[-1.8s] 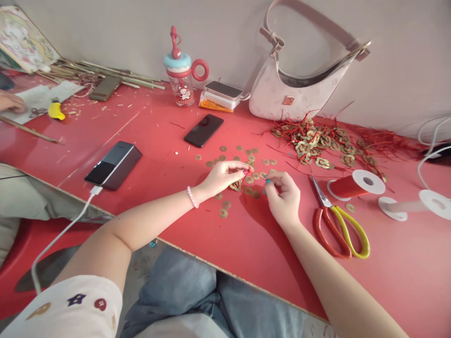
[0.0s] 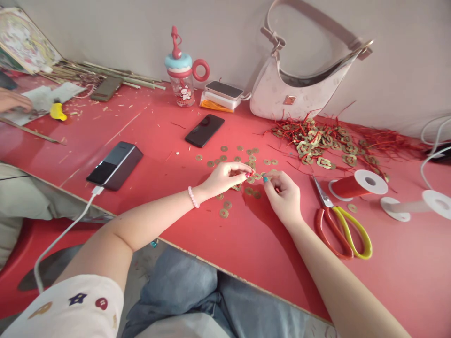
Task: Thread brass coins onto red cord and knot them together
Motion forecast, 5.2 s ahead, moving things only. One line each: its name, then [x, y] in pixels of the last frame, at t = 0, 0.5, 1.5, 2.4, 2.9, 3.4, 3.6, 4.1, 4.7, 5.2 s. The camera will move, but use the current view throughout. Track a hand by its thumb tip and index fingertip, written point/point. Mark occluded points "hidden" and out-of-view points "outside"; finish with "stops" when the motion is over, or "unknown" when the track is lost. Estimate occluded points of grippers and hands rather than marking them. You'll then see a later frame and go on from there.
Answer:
left hand: [249, 175]/[254, 175] [252, 181]/[256, 181] [253, 182]/[258, 183] [254, 186]/[259, 188] [253, 187]/[259, 188] [251, 180]/[257, 178] [251, 181]/[257, 179] [251, 182]/[255, 180] stops
right hand: [268, 183]/[263, 179] [263, 181]/[258, 175] [264, 180]/[257, 179] [268, 177]/[263, 179] [272, 175]/[266, 178] [259, 186]/[258, 184] [261, 185]/[259, 184] [259, 186]/[256, 184] stops

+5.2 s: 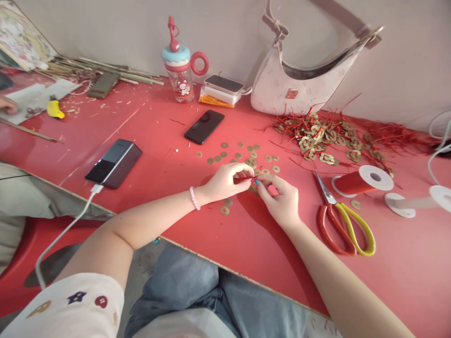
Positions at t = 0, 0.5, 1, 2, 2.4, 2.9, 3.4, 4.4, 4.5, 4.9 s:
left hand: [250, 181]/[253, 179] [250, 181]/[253, 178] [248, 185]/[249, 182] [252, 188]/[254, 188] [250, 187]/[254, 187] [247, 172]/[250, 170] [248, 176]/[253, 173] [251, 181]/[256, 178] stops

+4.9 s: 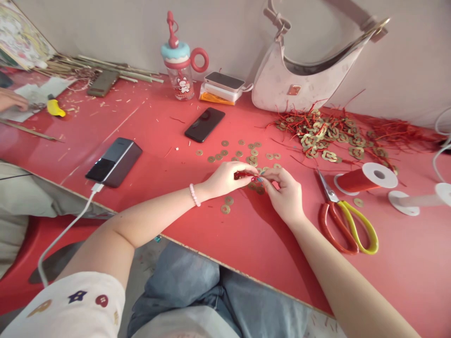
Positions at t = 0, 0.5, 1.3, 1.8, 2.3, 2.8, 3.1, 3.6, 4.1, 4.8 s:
left hand: [253, 178]/[259, 174] [252, 178]/[258, 176] [255, 175]/[262, 173] [249, 167]/[254, 165] [249, 168]/[255, 167] [252, 171]/[259, 170] [252, 175]/[260, 175] [254, 180]/[261, 180] [257, 187]/[263, 190] [255, 175]/[265, 172]
right hand: [261, 179]/[262, 176] [264, 179]/[259, 178] [255, 185]/[249, 184] [262, 182]/[260, 172] [248, 190]/[250, 201] [250, 185]/[253, 201] [255, 181]/[254, 181] [262, 178]/[258, 176] [281, 166]/[278, 166] [270, 171]/[267, 169]

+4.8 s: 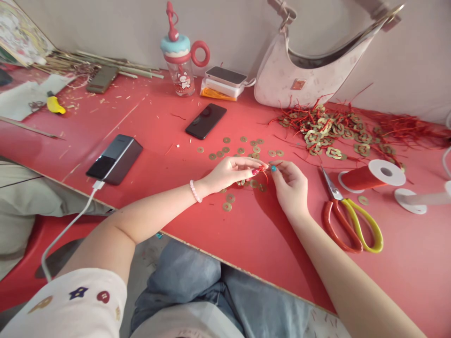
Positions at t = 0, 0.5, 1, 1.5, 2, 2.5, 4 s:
left hand: [257, 173]/[267, 170] [256, 168]/[264, 164] [255, 164]/[262, 160] [253, 162]/[260, 159] [257, 169]/[263, 170] [257, 173]/[263, 173] [256, 180]/[264, 178]
right hand: [272, 168]/[270, 166] [264, 177]/[261, 179] [270, 178]/[267, 183] [271, 181]/[268, 186] [267, 175]/[262, 168] [267, 175]/[266, 174] [274, 172]/[272, 170]

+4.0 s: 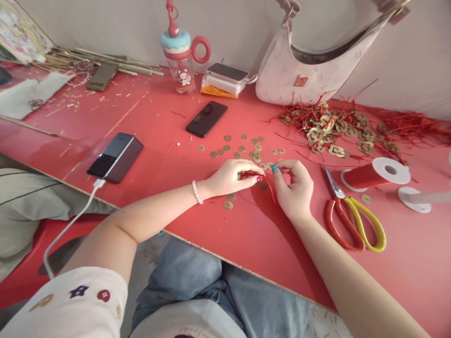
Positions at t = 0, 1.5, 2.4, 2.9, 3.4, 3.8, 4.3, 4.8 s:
left hand: [258, 178]/[265, 177] [253, 161]/[255, 159] [255, 175]/[261, 175] [257, 173]/[263, 170] [257, 174]/[262, 173] [258, 180]/[265, 180] [260, 172]/[266, 171] [256, 164]/[258, 163]
right hand: [276, 170]/[274, 169] [268, 176]/[263, 174] [269, 174]/[263, 171] [267, 176]/[265, 172] [268, 176]/[264, 173] [275, 173]/[276, 170] [260, 180]/[255, 179] [264, 178]/[264, 163]

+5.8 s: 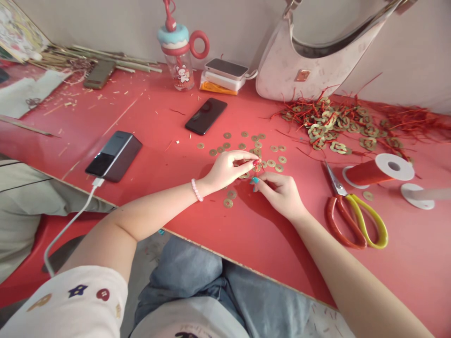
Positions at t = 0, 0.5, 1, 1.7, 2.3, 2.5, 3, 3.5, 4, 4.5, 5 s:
red cord strung with brass coins: [251, 170] [255, 169] [255, 169] [255, 170] [255, 171] [255, 171] [255, 171] [258, 175] [259, 176] [254, 172] [250, 170]
left hand: [257, 163]/[260, 161] [257, 167]/[262, 165] [256, 167]/[263, 165] [257, 170]/[265, 169] [258, 171]/[266, 171] [258, 172]/[266, 172] [258, 173]/[266, 171] [260, 179]/[267, 180] [263, 179]/[268, 181] [259, 172]/[267, 167] [257, 162]/[262, 157]
right hand: [254, 180]/[257, 191] [259, 175]/[256, 174] [256, 177]/[256, 179] [251, 182]/[254, 189] [259, 176]/[260, 179] [259, 177]/[261, 179] [261, 176]/[262, 169] [285, 161]/[284, 163] [282, 159]/[283, 162] [275, 162]/[271, 161] [270, 171]/[264, 171]

